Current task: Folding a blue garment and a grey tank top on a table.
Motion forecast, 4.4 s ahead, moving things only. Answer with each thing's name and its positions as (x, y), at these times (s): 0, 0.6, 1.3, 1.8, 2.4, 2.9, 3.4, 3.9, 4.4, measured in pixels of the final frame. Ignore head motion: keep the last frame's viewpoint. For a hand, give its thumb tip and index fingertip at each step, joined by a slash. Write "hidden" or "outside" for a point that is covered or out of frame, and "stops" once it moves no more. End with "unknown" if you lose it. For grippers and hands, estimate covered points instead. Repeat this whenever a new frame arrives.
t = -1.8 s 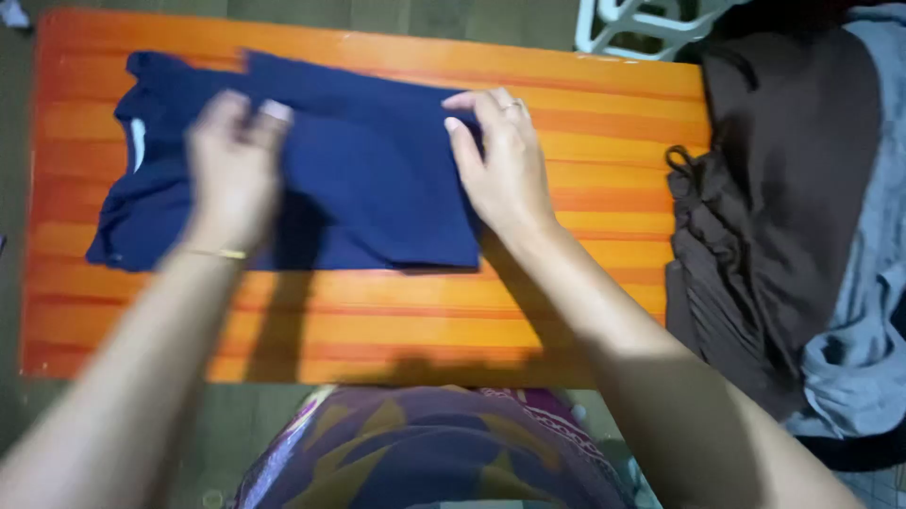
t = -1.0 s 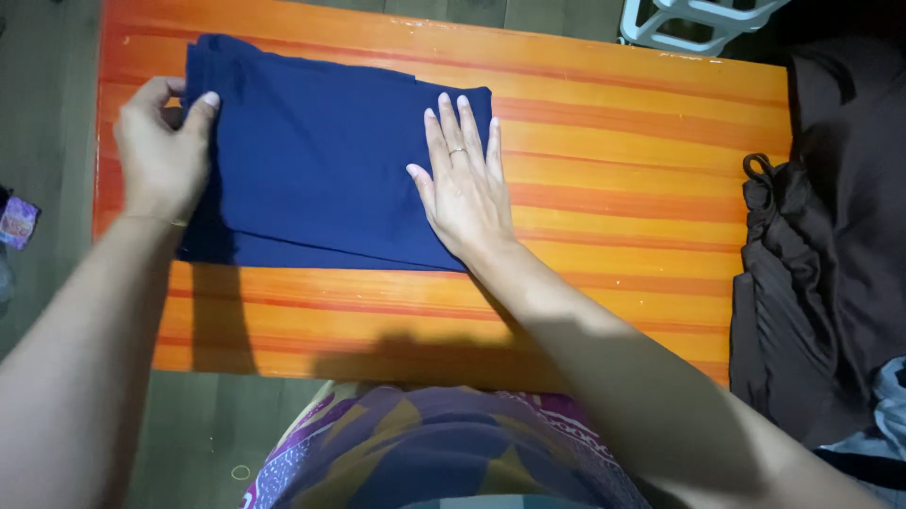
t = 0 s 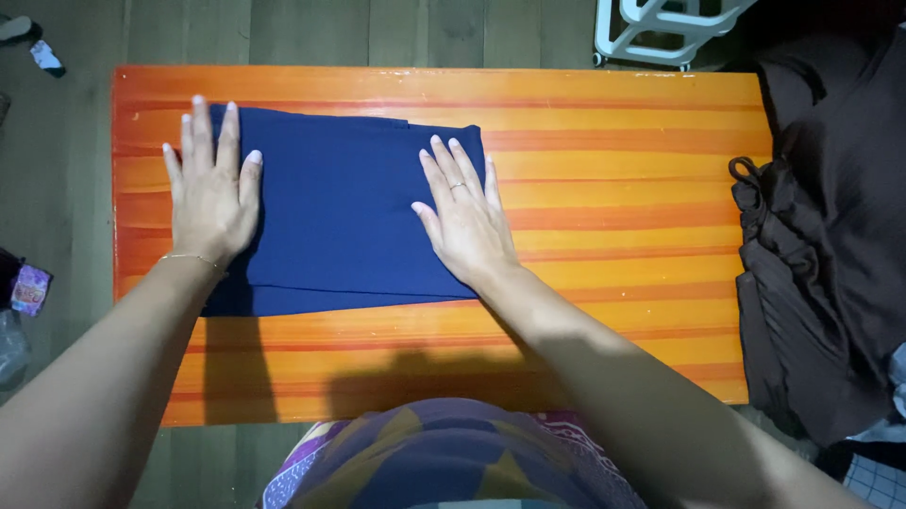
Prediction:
navy blue garment: (337, 212) (333, 209) (309, 232) (401, 206) (412, 198) (279, 182) (240, 176) (244, 182) (244, 166)
left hand: (258, 157)/(231, 104) (334, 264)/(281, 212) (102, 173)/(249, 134) (271, 145)/(328, 162) (345, 194)/(336, 184) (196, 163)/(181, 151) (149, 156)/(101, 129) (220, 154)/(157, 107) (224, 153)/(162, 108)
right hand: (417, 208)/(427, 150) (430, 188)/(438, 183) (403, 282)/(318, 269) (421, 363)/(396, 345) (461, 156)/(497, 128) (340, 147)/(342, 148) (286, 132)/(297, 118) (200, 89)/(195, 34) (191, 65)/(210, 33)

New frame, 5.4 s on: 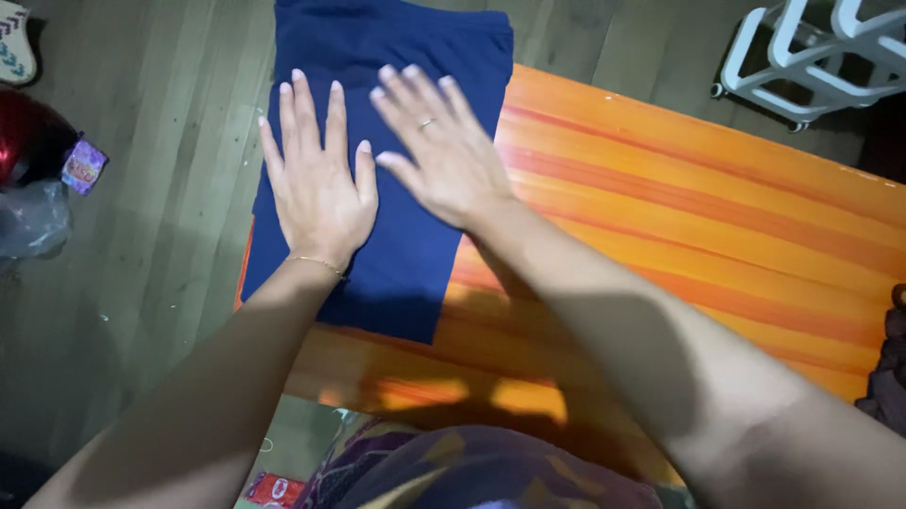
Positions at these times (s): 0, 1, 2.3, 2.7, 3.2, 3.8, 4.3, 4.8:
navy blue garment: (385, 187) (397, 187) hidden hidden hidden (337, 262) stops
left hand: (366, 148)/(332, 84) (377, 148)/(343, 81) outside outside outside outside outside outside
right hand: (376, 165)/(372, 93) (509, 266)/(522, 211) outside outside outside outside outside outside/(886, 341)

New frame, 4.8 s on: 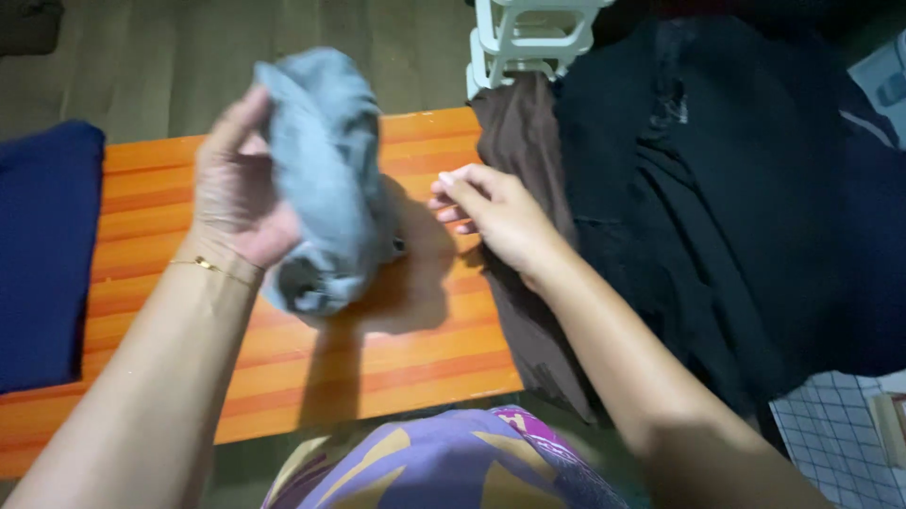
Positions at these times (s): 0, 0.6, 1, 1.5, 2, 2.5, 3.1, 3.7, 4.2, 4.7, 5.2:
grey tank top: (328, 184) (243, 223) (151, 146) (207, 211) (185, 272) (222, 234) (252, 251) (232, 237) (234, 239) (241, 237) (235, 170)
left hand: (259, 89)/(314, 75) (196, 141)/(248, 153) (16, 79)/(62, 69) (149, 143)/(181, 113) (150, 211)/(205, 214) (51, 84)/(72, 65) (273, 176)/(304, 164) (263, 169)/(273, 148) (261, 144)/(273, 159) (255, 144)/(255, 158) (126, 81)/(166, 88)
right hand: (448, 180)/(436, 197) (271, 175)/(289, 205) (368, 73)/(332, 67) (356, 179)/(384, 156) (229, 158)/(223, 199) (312, 232)/(310, 236) (296, 159)/(309, 157) (280, 155)/(273, 150) (283, 169)/(288, 138) (298, 163)/(301, 148) (393, 121)/(391, 108)

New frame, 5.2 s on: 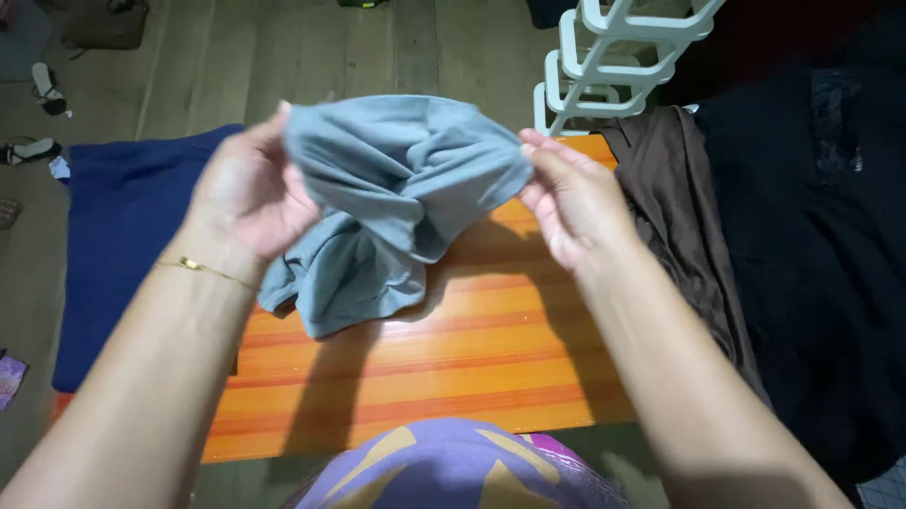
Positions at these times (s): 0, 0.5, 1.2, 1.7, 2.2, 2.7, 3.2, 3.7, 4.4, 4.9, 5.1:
grey tank top: (389, 198) (348, 158) (356, 234) (402, 198) (396, 242) (425, 221) (426, 235) (424, 215) (429, 250) (427, 209) (424, 216)
left hand: (283, 105)/(320, 113) (96, 63)/(141, 40) (526, 190)/(584, 190) (603, 236)/(643, 196) (252, 165)/(250, 138) (383, 189)/(388, 186) (396, 195)/(406, 200) (335, 151)/(346, 153) (428, 235)/(444, 220) (304, 203)/(299, 188) (317, 198)/(315, 190)
right hand: (529, 149)/(522, 136) (639, 123)/(645, 111) (448, 227)/(436, 206) (429, 236)/(414, 224) (457, 215)/(435, 214) (460, 168)/(457, 162) (414, 226)/(416, 191) (492, 190)/(484, 189) (415, 203)/(412, 230) (577, 115)/(568, 149) (577, 135)/(569, 130)

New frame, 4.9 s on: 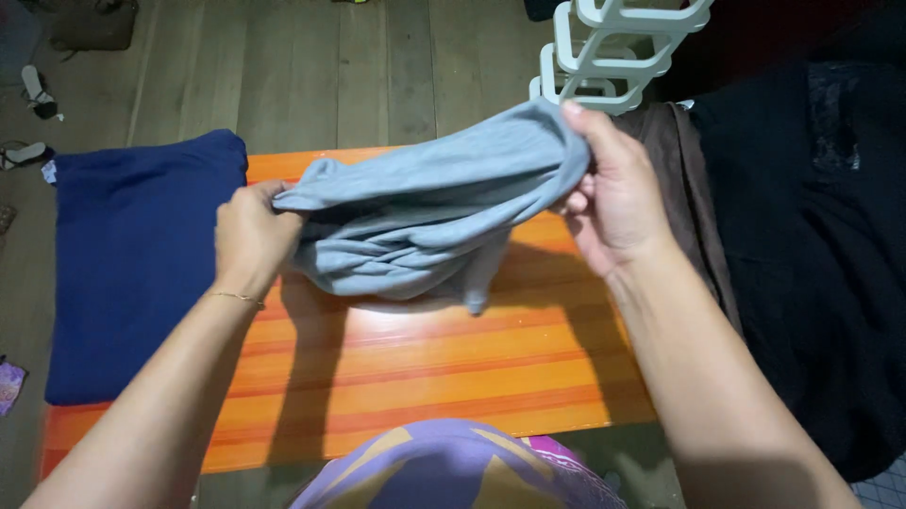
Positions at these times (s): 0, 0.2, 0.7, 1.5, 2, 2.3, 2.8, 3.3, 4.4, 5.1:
grey tank top: (425, 205) (421, 213) (439, 219) (470, 243) (481, 256) (472, 253) (381, 228) (424, 250) (393, 168) (424, 199)
left hand: (301, 201)/(295, 186) (313, 196)/(311, 188) (424, 179)/(406, 201) (404, 213)/(410, 220) (351, 185)/(363, 191) (400, 218)/(448, 245) (144, 122)/(203, 132) (223, 180)/(307, 191) (344, 130)/(319, 80) (360, 170)/(379, 167)
right hand: (575, 107)/(566, 141) (575, 127)/(567, 122) (443, 200)/(431, 178) (475, 137)/(433, 173) (451, 175)/(470, 199) (442, 170)/(421, 191) (511, 200)/(492, 195) (568, 169)/(556, 179) (454, 108)/(446, 111) (462, 108)/(447, 131)

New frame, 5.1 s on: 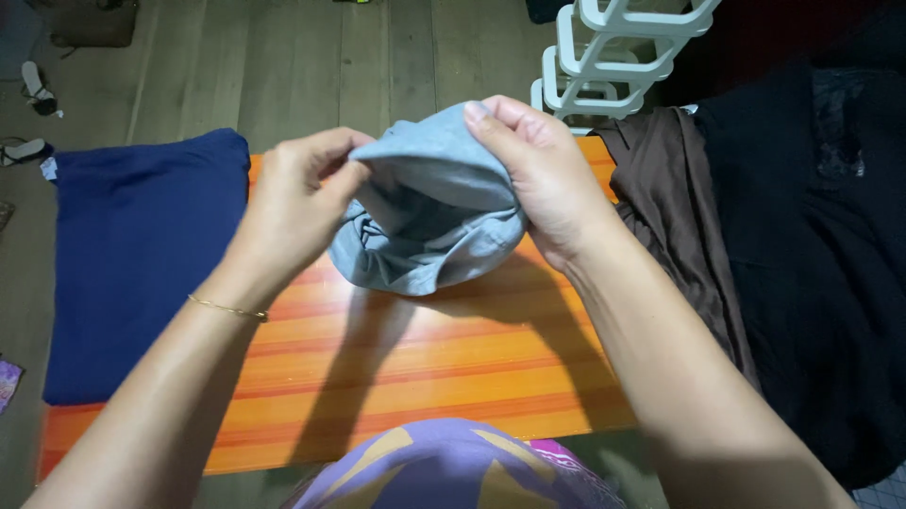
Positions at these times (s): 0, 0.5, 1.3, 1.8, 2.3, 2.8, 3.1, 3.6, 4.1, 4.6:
grey tank top: (429, 201) (412, 201) (407, 192) (411, 198) (427, 220) (416, 178) (417, 120) (420, 215) (427, 210) (423, 241)
left hand: (365, 171)/(384, 168) (367, 113)/(360, 146) (253, 144)/(272, 117) (281, 136)/(286, 120) (411, 188)/(390, 180) (190, 130)/(203, 113) (110, 70)/(122, 58) (350, 153)/(353, 133) (358, 136)/(362, 127) (400, 167)/(390, 171)
right hand: (469, 110)/(453, 132) (452, 142)/(459, 130) (621, 126)/(611, 104) (588, 153)/(570, 136) (459, 208)/(449, 173) (612, 133)/(595, 88) (734, 114)/(712, 61) (462, 229)/(474, 180) (529, 148)/(511, 121) (431, 204)/(427, 154)

